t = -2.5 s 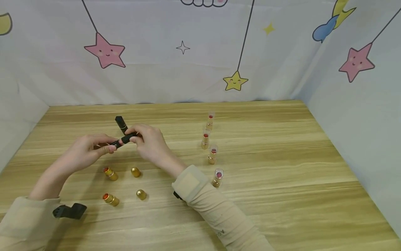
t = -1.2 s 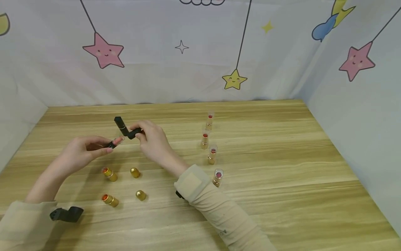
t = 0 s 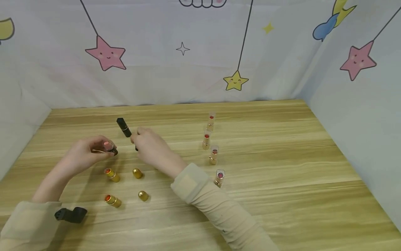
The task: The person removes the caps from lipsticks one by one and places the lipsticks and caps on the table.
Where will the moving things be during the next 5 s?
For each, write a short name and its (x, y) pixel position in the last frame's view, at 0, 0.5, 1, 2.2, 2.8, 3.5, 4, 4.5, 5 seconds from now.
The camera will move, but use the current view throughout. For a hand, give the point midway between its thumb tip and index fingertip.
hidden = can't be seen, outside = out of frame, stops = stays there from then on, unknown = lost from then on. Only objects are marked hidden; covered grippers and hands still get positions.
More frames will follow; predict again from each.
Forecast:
round black lipstick cap: (137, 148) hidden hidden hidden (137, 152) (140, 156) stops
square black and gold lipstick: (126, 131) (126, 131) (126, 131) (126, 131) (126, 131) (126, 131) (126, 131) (126, 131) (119, 127)
left hand: (114, 150) (114, 155) (115, 156) (116, 157) (108, 153) (110, 138) (116, 133) (123, 133) (125, 133)
right hand: (135, 146) (136, 148) (135, 151) (135, 154) (134, 151) (127, 131) (114, 118) (113, 119) (116, 121)

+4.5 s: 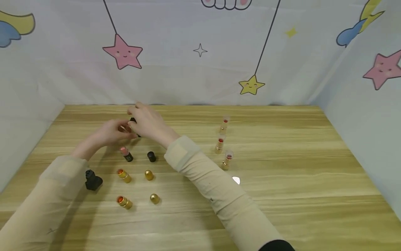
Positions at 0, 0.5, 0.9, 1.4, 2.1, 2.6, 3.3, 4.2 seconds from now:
square black and gold lipstick: (138, 135) (133, 127) (133, 128) (135, 130) (131, 128) stops
square black lipstick cap: (133, 121) (133, 120) (133, 121) (138, 123) (144, 125) (145, 125) (149, 125) (152, 129)
right hand: (127, 119) (130, 121) (129, 122) (133, 123) (144, 122) (145, 123) (149, 123) (152, 126)

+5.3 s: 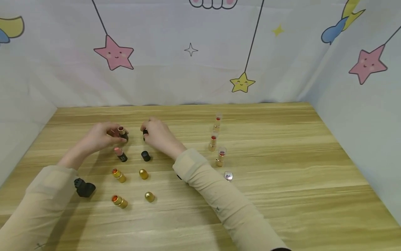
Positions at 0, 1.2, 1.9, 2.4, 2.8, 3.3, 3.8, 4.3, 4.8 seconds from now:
left hand: (124, 138) (127, 139) (100, 124) (104, 117) (117, 113) (144, 114) (172, 121) (191, 123) (200, 124)
right hand: (141, 133) (140, 134) (124, 120) (131, 118) (156, 114) (183, 113) (201, 115) (211, 114) (216, 114)

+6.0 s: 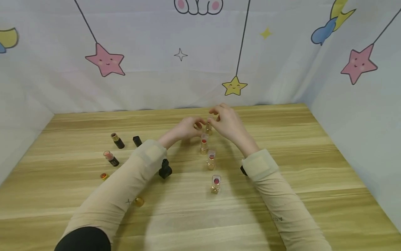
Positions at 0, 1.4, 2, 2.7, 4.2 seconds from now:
clear lipstick cap: (210, 122) (209, 122) (213, 122) (216, 122) (223, 123)
right hand: (205, 117) (204, 119) (210, 119) (215, 120) (218, 120)

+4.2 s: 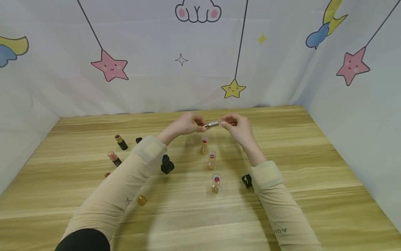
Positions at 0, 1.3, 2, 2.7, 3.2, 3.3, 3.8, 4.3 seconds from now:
red lipstick in slim gold tube: (211, 125) (205, 125) (202, 126) (202, 129) stops
clear lipstick cap: (222, 123) (226, 123) (223, 126) (219, 130) stops
left hand: (203, 129) (199, 131) (198, 132) (199, 132) (199, 136) stops
right hand: (218, 121) (227, 118) (221, 122) (214, 127) (212, 129) stops

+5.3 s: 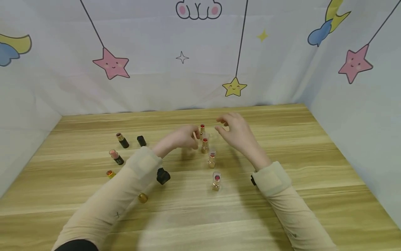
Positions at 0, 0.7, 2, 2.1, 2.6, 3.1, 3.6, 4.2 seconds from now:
left hand: (195, 143) (203, 149) (202, 151) (203, 150) (199, 147) (197, 143) stops
right hand: (212, 125) (201, 136) (198, 137) (198, 136) (202, 133) (209, 133) (211, 136) (214, 136)

